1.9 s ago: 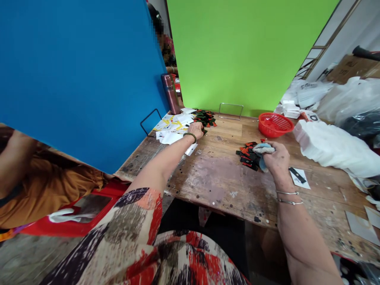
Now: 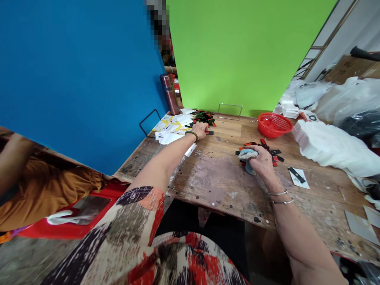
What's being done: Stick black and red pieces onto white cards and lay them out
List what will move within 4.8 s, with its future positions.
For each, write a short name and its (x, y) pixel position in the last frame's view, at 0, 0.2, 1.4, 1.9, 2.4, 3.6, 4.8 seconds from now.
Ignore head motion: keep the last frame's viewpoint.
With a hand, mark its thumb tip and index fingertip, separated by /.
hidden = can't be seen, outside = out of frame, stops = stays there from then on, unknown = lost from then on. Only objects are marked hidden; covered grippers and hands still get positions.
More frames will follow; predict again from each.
blue-grey cloth: (248, 157) (247, 156) (263, 152) (239, 158) hidden (261, 152) (265, 154)
left hand: (203, 134)/(207, 132) (207, 131)/(210, 130) (201, 135)/(202, 134) (237, 150)/(235, 148) (237, 154)/(236, 150) (193, 135)/(192, 131) (212, 127)/(216, 126)
right hand: (248, 156)/(244, 149) (247, 156)/(244, 149) (265, 151)/(264, 143) (241, 155)/(240, 142) unknown

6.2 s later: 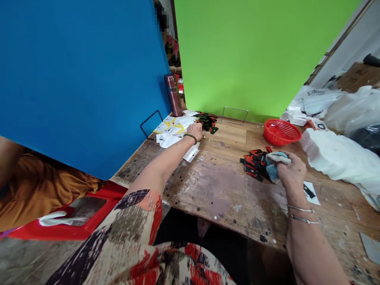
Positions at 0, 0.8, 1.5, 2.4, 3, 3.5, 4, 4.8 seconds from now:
blue-grey cloth: (271, 162) (263, 164) (259, 164) (253, 164) (254, 165) (252, 164) (251, 164) (271, 161)
black and red piece: hidden hidden hidden (221, 138) (244, 160) hidden hidden hidden
left hand: (203, 133)/(201, 130) (214, 131)/(213, 126) (213, 136)/(215, 133) (225, 138)/(220, 138) (248, 158)/(245, 163) (204, 142)/(204, 141) (249, 169)/(249, 165) (217, 130)/(222, 128)

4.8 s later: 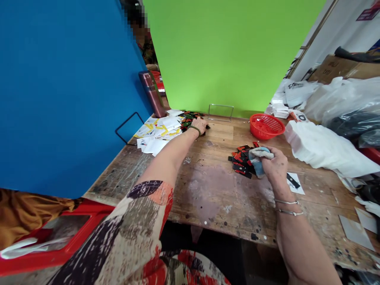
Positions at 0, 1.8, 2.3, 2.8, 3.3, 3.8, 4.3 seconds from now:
blue-grey cloth: (258, 157) (249, 158) (237, 163) (260, 155) (241, 160) (246, 160) (256, 157)
left hand: (203, 129)/(208, 127) (199, 136)/(202, 134) (235, 154)/(230, 152) (199, 139)/(204, 137) (223, 148)/(223, 146) (217, 145)/(218, 145) (185, 138)/(190, 137)
right hand: (260, 154)/(259, 148) (245, 155)/(244, 150) (236, 163)/(231, 153) (261, 156)/(260, 147) (243, 161)/(239, 149) (248, 160)/(243, 156) (259, 157)/(256, 147)

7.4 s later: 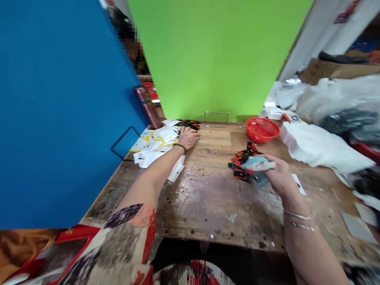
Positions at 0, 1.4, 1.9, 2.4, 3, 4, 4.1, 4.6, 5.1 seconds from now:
blue-grey cloth: (258, 167) (347, 225) (347, 225) (347, 225) (347, 225) hidden hidden hidden hidden
pile of black and red pieces: (242, 163) (246, 153) (233, 136) (233, 138) (230, 138) stops
stack of white pouches: (156, 161) (156, 161) (156, 161) (156, 161) (166, 165) (167, 169) (168, 168) (164, 169) (166, 171)
small white pouch: hidden (171, 123) (171, 123) (171, 123) (171, 123) (171, 123) (171, 123) (174, 123) (176, 161)
left hand: (199, 136)/(200, 137) (245, 168)/(245, 154) (227, 143)/(229, 134) (231, 149)/(230, 140) (170, 170)/(170, 161) (162, 156)/(165, 156) (169, 168)/(165, 166) (170, 125)/(171, 125) (166, 156)/(170, 157)
right hand: (256, 168)/(250, 159) (246, 154)/(256, 150) (227, 136)/(238, 134) (226, 159)/(225, 153) (176, 181)/(175, 169) (176, 178)/(176, 170) stops

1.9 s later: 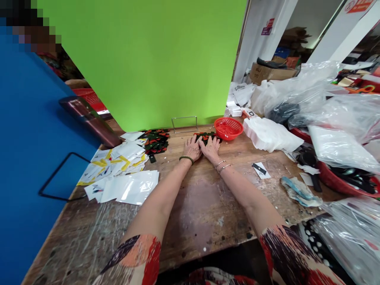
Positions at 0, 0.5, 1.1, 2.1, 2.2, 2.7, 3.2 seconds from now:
stack of white pouches: (128, 188) (128, 188) (140, 189) (140, 195) (141, 193) (136, 196) (139, 198)
small white pouch: (132, 136) (132, 136) (132, 136) (132, 136) (132, 136) (138, 136) (149, 181)
left hand: (202, 147)/(202, 137) (206, 153)/(204, 145) (144, 195)/(142, 183) (129, 182)/(133, 180) (142, 193)/(136, 192) (132, 141)/(134, 140) (135, 180)/(140, 179)
right hand: (200, 141)/(210, 137) (204, 164)/(202, 158) (154, 205)/(150, 192) (153, 202)/(151, 192) stops

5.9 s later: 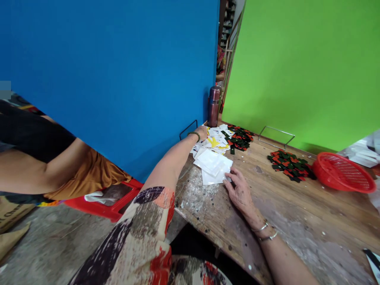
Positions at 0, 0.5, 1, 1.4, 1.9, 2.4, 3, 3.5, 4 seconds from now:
bunch of white printed cards: (216, 136) (216, 136) (216, 137) (216, 138) (216, 135) (226, 147) (232, 147) (233, 148) (239, 149)
right hand: (225, 180)/(224, 175) (225, 180)/(224, 175) (225, 180)/(224, 175) (226, 181)/(224, 175) (226, 180)/(224, 176) (228, 153)/(233, 148) (232, 150)/(238, 147) (233, 151)/(240, 148) (236, 150)/(241, 146)

